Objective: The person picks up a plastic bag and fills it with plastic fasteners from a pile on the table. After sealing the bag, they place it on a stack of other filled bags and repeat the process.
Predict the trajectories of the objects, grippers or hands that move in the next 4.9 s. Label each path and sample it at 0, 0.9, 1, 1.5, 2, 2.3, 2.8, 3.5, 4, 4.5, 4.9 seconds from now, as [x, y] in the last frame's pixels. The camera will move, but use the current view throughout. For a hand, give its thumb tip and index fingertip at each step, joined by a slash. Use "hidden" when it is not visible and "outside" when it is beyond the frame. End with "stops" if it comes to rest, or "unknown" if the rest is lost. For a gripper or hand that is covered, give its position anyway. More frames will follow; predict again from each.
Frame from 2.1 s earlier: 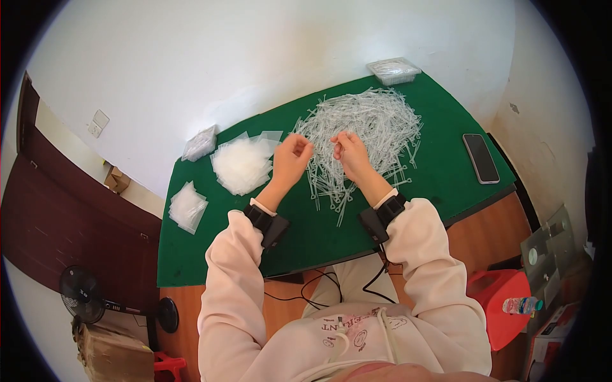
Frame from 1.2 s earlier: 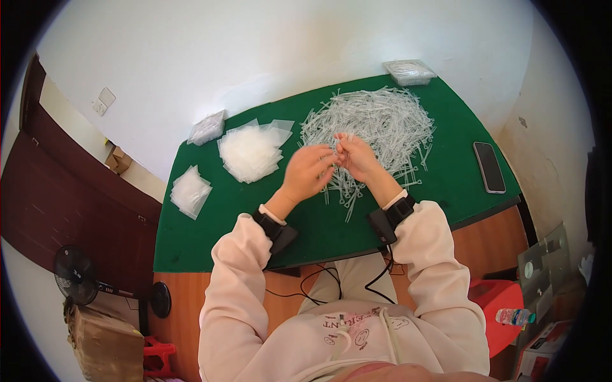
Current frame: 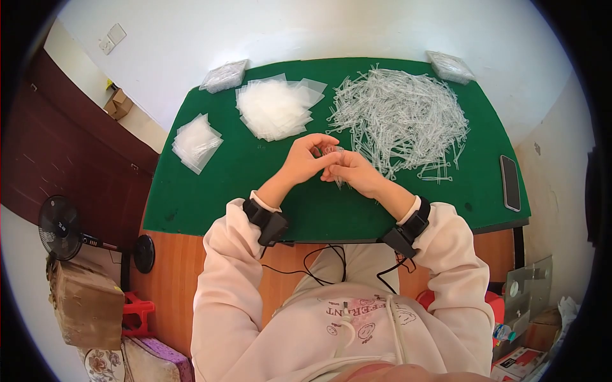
bunch of clear plastic fasteners: [338, 165] [340, 167] [340, 168] [342, 165] [344, 165] [344, 165] [345, 161] [394, 120] [400, 121] [361, 148] [352, 155]
left hand: [336, 155]/[338, 146] [334, 156]/[337, 146] [334, 156]/[337, 146] [332, 154]/[335, 140] [331, 156]/[336, 142] [333, 159]/[336, 142] [325, 158]/[335, 133] [333, 129]/[328, 125] [337, 136]/[331, 134] [354, 135]/[363, 128] [292, 117]/[295, 105]
right hand: [330, 168]/[323, 166] [332, 167]/[326, 165] [333, 167]/[327, 166] [335, 164]/[329, 163] [338, 164]/[331, 164] [338, 165]/[332, 166] [341, 160]/[329, 158] [398, 112]/[394, 104] [403, 112]/[399, 107] [359, 133]/[352, 135] [346, 146]/[340, 146]

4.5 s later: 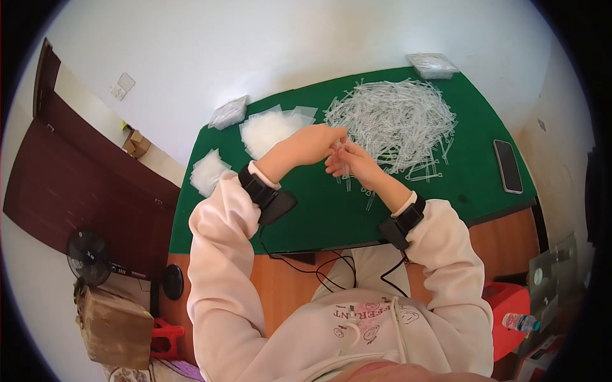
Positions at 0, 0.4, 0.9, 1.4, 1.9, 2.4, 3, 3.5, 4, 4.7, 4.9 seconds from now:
bunch of clear plastic fasteners: [342, 161] [337, 169] [322, 183] [324, 185] [322, 188] [324, 179] [330, 178] [333, 181] [336, 179] [324, 209] [323, 206]
small clear zip bag: hidden hidden hidden [287, 126] [290, 135] [276, 139] [314, 241] [322, 244] [330, 247] [296, 215] [297, 216]
left hand: [333, 152]/[340, 143] [282, 144]/[284, 134] [272, 132]/[273, 126] [281, 128]/[283, 121] [292, 137]/[295, 129] [280, 139]/[279, 130] [301, 245]/[322, 214] [311, 259]/[335, 229] [322, 263]/[338, 229] [305, 224]/[288, 191] [301, 223]/[286, 193]
right hand: [338, 148]/[333, 151] [330, 162]/[325, 163] [318, 179]/[314, 181] [312, 193]/[313, 189] [313, 197]/[314, 194] [317, 175]/[318, 181] [321, 169]/[321, 178] [325, 168]/[324, 176] [327, 168]/[326, 173] [311, 207]/[311, 205] [304, 212]/[304, 206]

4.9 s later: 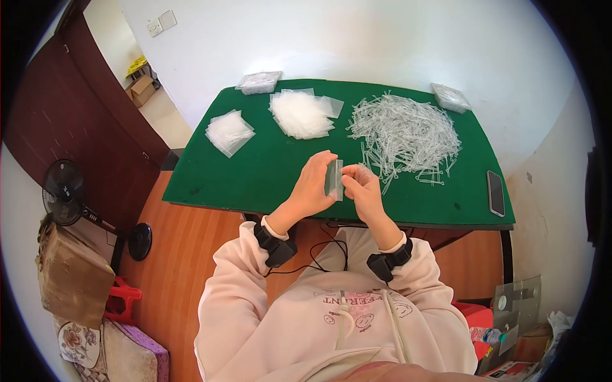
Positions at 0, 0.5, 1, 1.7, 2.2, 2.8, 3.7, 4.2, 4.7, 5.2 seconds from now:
bunch of clear plastic fasteners: [360, 176] [354, 179] [360, 174] [361, 168] [357, 172] [344, 168] [350, 148] [354, 153] [353, 152] [348, 159]
small clear zip bag: [334, 180] [336, 184] [335, 180] [347, 180] [344, 179] [343, 173] [353, 139] [355, 147] [355, 147] [349, 153]
left hand: [334, 188]/[334, 156] [336, 187]/[341, 163] [337, 184]/[338, 166] [354, 188]/[351, 161] [354, 190]/[352, 163] [356, 178]/[356, 148] [347, 134]/[352, 133] [353, 151]/[352, 151] [353, 149]/[351, 149] [348, 140]/[347, 144]
right hand: [342, 177]/[342, 173] [336, 185]/[340, 183] [347, 172]/[350, 172] [376, 146]/[359, 154] [371, 148]/[356, 154] [375, 142]/[365, 128] [355, 139]/[357, 139] [365, 134]/[365, 134] [357, 145]/[357, 139] [363, 136]/[364, 140]

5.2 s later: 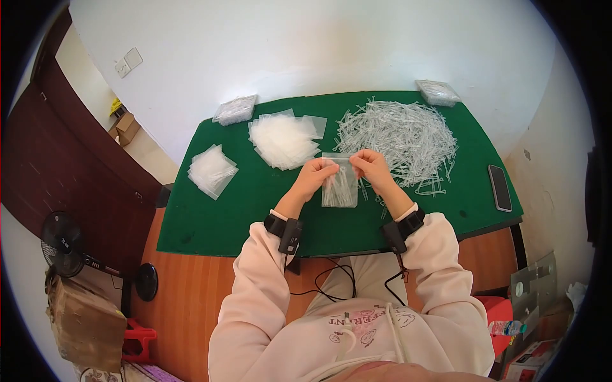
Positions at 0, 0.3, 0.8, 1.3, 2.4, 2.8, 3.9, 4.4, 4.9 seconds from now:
bunch of clear plastic fasteners: [339, 186] [333, 190] [350, 186] [350, 193] [353, 198] [355, 188] [347, 196] [349, 193] [350, 192]
small clear zip bag: [339, 180] [334, 187] [349, 182] [350, 191] [353, 195] [355, 185] [346, 195] [349, 190] [349, 190]
right hand: [352, 158]/[353, 162] [346, 168]/[347, 170] [354, 157]/[353, 161] [346, 161]/[346, 166] [347, 174]/[349, 168] [357, 156]/[355, 162] [346, 167]/[348, 170] [349, 166]/[350, 163] [355, 169]/[357, 168]

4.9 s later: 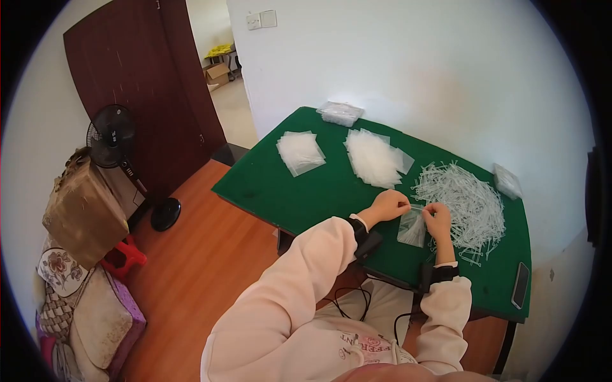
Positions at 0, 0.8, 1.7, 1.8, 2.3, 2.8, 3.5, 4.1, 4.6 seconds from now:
bunch of clear plastic fasteners: [412, 227] [409, 225] [404, 228] [409, 226] [411, 235] [421, 228] [423, 234] [416, 213] [397, 229]
small clear zip bag: [412, 225] [410, 222] [404, 225] [410, 224] [412, 233] [420, 225] [421, 231] [416, 207] [394, 224]
left hand: [408, 208]/[406, 207] [402, 205]/[399, 205] [406, 205]/[403, 205] [406, 203]/[403, 203] [411, 212]/[408, 210] [414, 206]/[408, 208] [423, 211]/[428, 207] [407, 192]/[406, 195] [382, 211]/[381, 212]
right hand: [424, 211]/[426, 211] [424, 210]/[426, 210] [419, 209]/[419, 210] [427, 206]/[427, 208] [418, 214]/[419, 212] [432, 202]/[429, 205] [424, 205]/[419, 207] [431, 201]/[428, 205] [438, 198]/[435, 200]

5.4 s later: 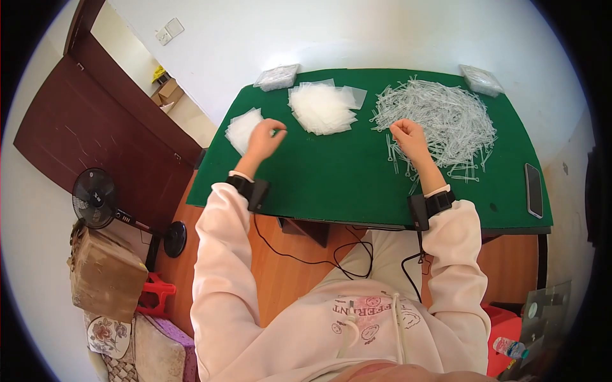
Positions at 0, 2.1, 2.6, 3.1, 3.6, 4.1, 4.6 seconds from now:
left hand: [284, 133]/[283, 128] [332, 130]/[328, 128] [330, 127]/[330, 125] [334, 132]/[327, 132] [329, 127]/[326, 127] [334, 115]/[332, 115] [321, 108]/[326, 111]

